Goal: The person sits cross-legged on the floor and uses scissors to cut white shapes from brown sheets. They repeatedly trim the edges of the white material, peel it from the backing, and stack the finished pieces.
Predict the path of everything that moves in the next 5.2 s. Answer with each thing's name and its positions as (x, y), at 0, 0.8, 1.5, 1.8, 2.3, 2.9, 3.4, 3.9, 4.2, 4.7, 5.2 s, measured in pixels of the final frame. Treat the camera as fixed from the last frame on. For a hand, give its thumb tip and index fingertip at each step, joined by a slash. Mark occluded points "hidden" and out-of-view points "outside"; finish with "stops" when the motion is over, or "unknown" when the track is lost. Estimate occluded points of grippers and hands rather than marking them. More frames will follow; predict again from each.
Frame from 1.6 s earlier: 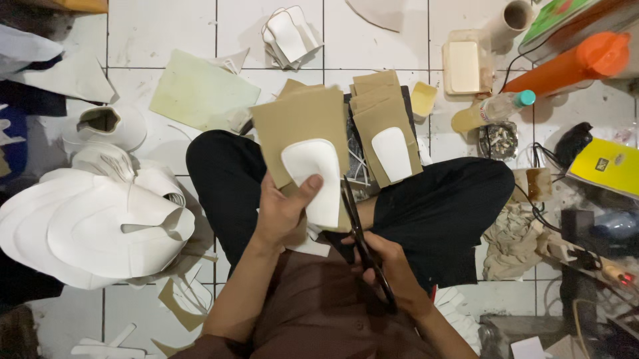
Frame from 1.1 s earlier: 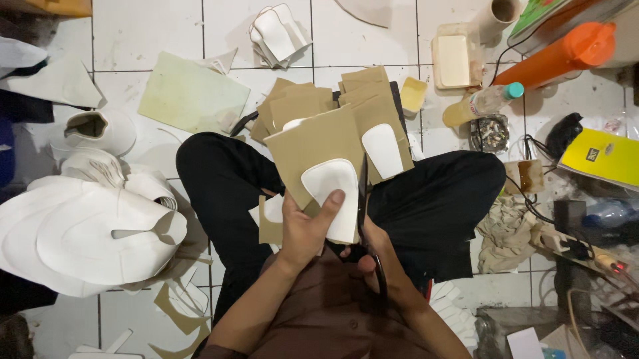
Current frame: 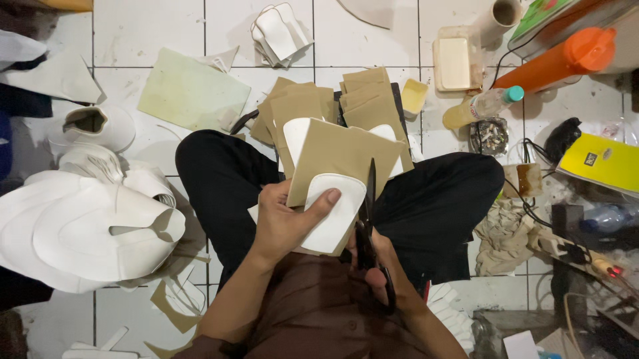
black scissors: (368, 234) (368, 254) (376, 248) (375, 246) (369, 257) (378, 268) (378, 265) hidden hidden hidden (358, 250)
white shoe tongue on brown sheet: (332, 199) (316, 212) (320, 200) (322, 198) (308, 211) (295, 221) (293, 221) (327, 232) (254, 162) (335, 193) (345, 196)
left hand: (334, 193)/(316, 212) (333, 211)/(310, 217) (319, 197)/(315, 184) (326, 184)/(322, 175) (319, 210)/(311, 187) (317, 223)/(301, 194) (315, 224)/(305, 199) (335, 224)/(355, 206) (245, 131)/(261, 121) (321, 214)/(321, 160) (334, 188)/(339, 171)
right hand: (383, 278)/(354, 253) (380, 289)/(356, 265) (396, 285)/(371, 274) (375, 263)/(361, 259) (353, 275)/(362, 277) (403, 310)/(370, 283) (379, 294)/(392, 288) (369, 255)/(412, 191) (358, 220)/(344, 194) (330, 218)/(350, 210) (373, 171)/(372, 162)

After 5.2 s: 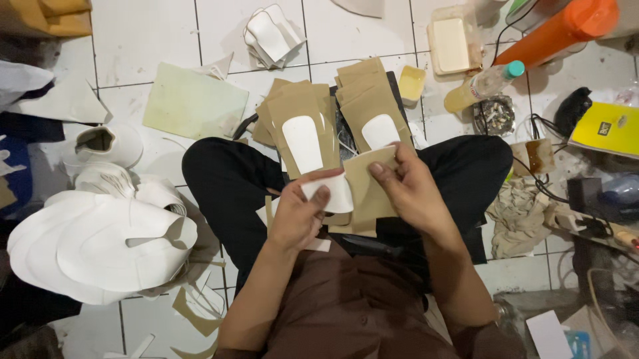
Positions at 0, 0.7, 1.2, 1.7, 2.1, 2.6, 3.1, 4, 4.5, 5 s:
white shoe tongue on brown sheet: (347, 189) (342, 179) (344, 187) (322, 169) (334, 168) (324, 165) (333, 172) (337, 178) (328, 176) (327, 179)
left hand: (335, 183)/(340, 165) (336, 173)/(336, 181) (348, 198)/(340, 203) (333, 164)/(323, 161) (332, 165)/(339, 156) (343, 166)/(330, 167) (355, 176)/(347, 166) (362, 196)/(341, 185) (326, 166)/(328, 158) (342, 175)/(329, 171)
right hand: (373, 162)/(371, 154) (365, 144)/(368, 167) (340, 149)/(343, 159) (359, 140)/(359, 130) (362, 154)/(356, 157) (352, 171)/(361, 161) (362, 158)/(358, 166) (356, 158)/(355, 164) (343, 172)/(352, 166) (357, 159)/(355, 164)

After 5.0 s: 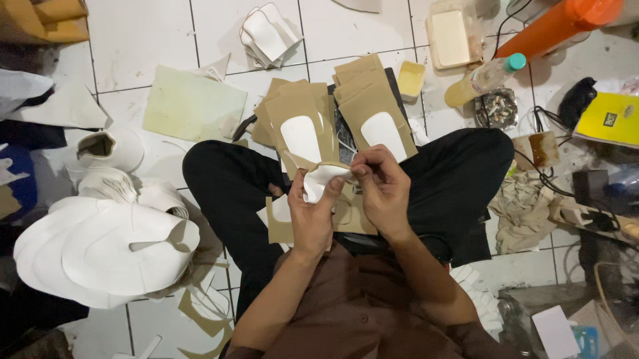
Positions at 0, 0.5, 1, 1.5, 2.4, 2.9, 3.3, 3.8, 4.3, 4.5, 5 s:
white shoe tongue on brown sheet: (326, 181) (333, 183) (341, 182) (341, 183) (337, 188) (336, 189) (343, 188) (341, 183) (338, 185) (337, 186) (343, 177)
left hand: (341, 176)/(327, 173) (336, 174)/(338, 164) (332, 168)/(335, 162) (339, 182)/(337, 173) (338, 182)/(331, 175) (333, 171)/(330, 168) (343, 179)/(333, 164) (345, 177)/(335, 165) (332, 168)/(332, 169) (327, 164)/(330, 173) (341, 178)/(328, 159)
right hand: (355, 160)/(353, 165) (340, 187)/(360, 162) (351, 166)/(363, 162) (355, 176)/(365, 174) (350, 165)/(355, 168) (348, 167)/(353, 169) (355, 158)/(360, 161) (351, 164)/(364, 144) (344, 165)/(351, 161) (350, 157)/(353, 160) (356, 162)/(365, 153)

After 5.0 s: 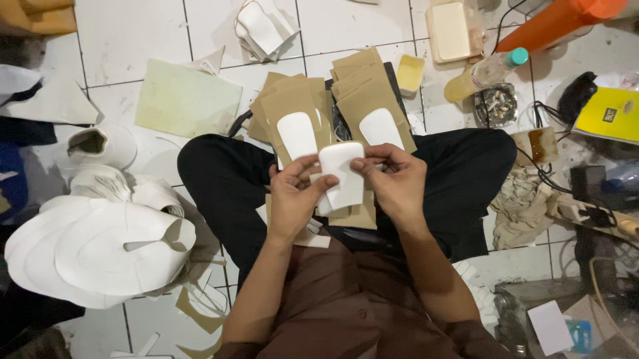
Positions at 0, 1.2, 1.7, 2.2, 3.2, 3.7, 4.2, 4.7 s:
black scissors: (363, 237) (363, 237) (363, 237) (363, 237) (363, 237) (417, 245) (374, 184) (358, 236)
white shoe tongue on brown sheet: (341, 177) (278, 62) (257, 18) stops
white shoe tongue on brown sheet: (378, 125) (378, 125) (379, 127) (366, 127) (305, 152) (281, 171) (324, 206) (301, 178)
left hand: (339, 178)/(325, 158) (283, 79)/(271, 73) (286, 94)/(276, 83) (337, 139)/(316, 118) (313, 155)/(302, 137) (291, 183)/(282, 157) (336, 212)/(336, 189) (313, 177)/(298, 148)
right hand: (354, 161)/(363, 152) (375, 138)/(384, 117) (379, 154)/(406, 128) (380, 146)/(396, 142) (390, 231)/(406, 222) (399, 238)/(417, 248) (356, 213)/(357, 207) (359, 262)/(343, 244)

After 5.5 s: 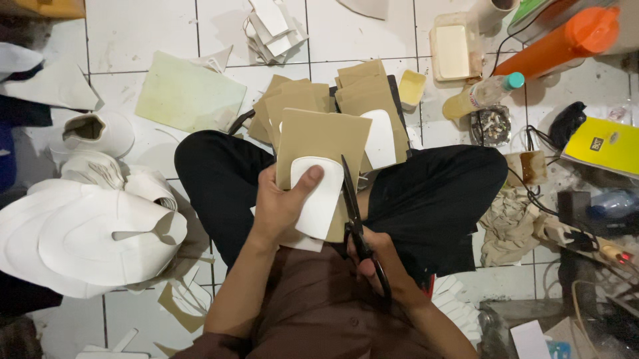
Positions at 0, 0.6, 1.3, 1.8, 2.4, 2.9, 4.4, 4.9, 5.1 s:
black scissors: (357, 229) (363, 232) (364, 244) (368, 243) (367, 247) (374, 218) (372, 244) (370, 243) (376, 254)
white shoe tongue on brown sheet: (318, 187) (324, 199) (310, 208) (316, 206) (306, 211) (331, 147) (301, 163) (301, 165) (310, 171)
left hand: (318, 169)/(318, 166) (335, 192)/(331, 193) (337, 204)/(315, 208) (344, 201)/(328, 206) (338, 217)/(302, 206) (325, 200)/(307, 163) (328, 181)/(311, 139) (326, 183)/(312, 135) (316, 185)/(322, 168)
right hand: (373, 270)/(358, 260) (384, 274)/(352, 253) (387, 283)/(362, 266) (374, 260)/(346, 256) (387, 285)/(374, 274) (390, 251)/(354, 247) (390, 285)/(369, 270) (384, 282)/(382, 275) (387, 290)/(358, 254)

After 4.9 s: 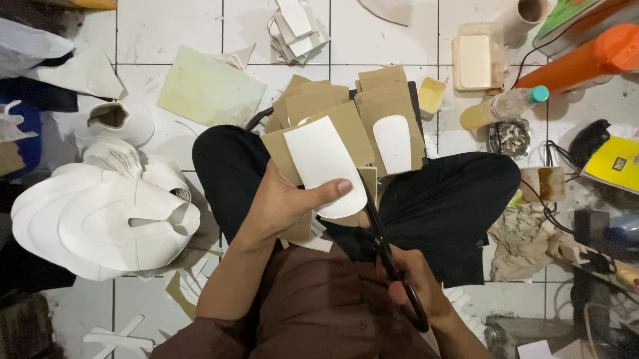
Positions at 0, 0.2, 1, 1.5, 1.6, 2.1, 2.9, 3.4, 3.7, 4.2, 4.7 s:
white shoe tongue on brown sheet: (323, 165) (330, 171) (355, 187) (368, 200) (368, 205) (364, 193) (367, 210) (347, 173) (348, 175) (346, 179) (351, 179)
left hand: (347, 184)/(335, 136) (336, 186)/(341, 169) (346, 184)/(310, 142) (344, 188)/(354, 186) (349, 192)/(358, 192) (365, 190)/(370, 187) (372, 249)/(378, 228) (356, 165)/(350, 167) (353, 171)/(351, 169) (364, 176)/(349, 170) (373, 195)/(362, 183)
right hand: (398, 287)/(393, 280) (397, 295)/(369, 258) (363, 201)/(362, 197) (414, 180)/(409, 180) (401, 182)/(394, 181) (399, 171)/(395, 172) (363, 159)/(362, 157) (371, 176)/(377, 170) (376, 172)/(372, 171) (383, 182)/(380, 180) (378, 175)/(375, 179)

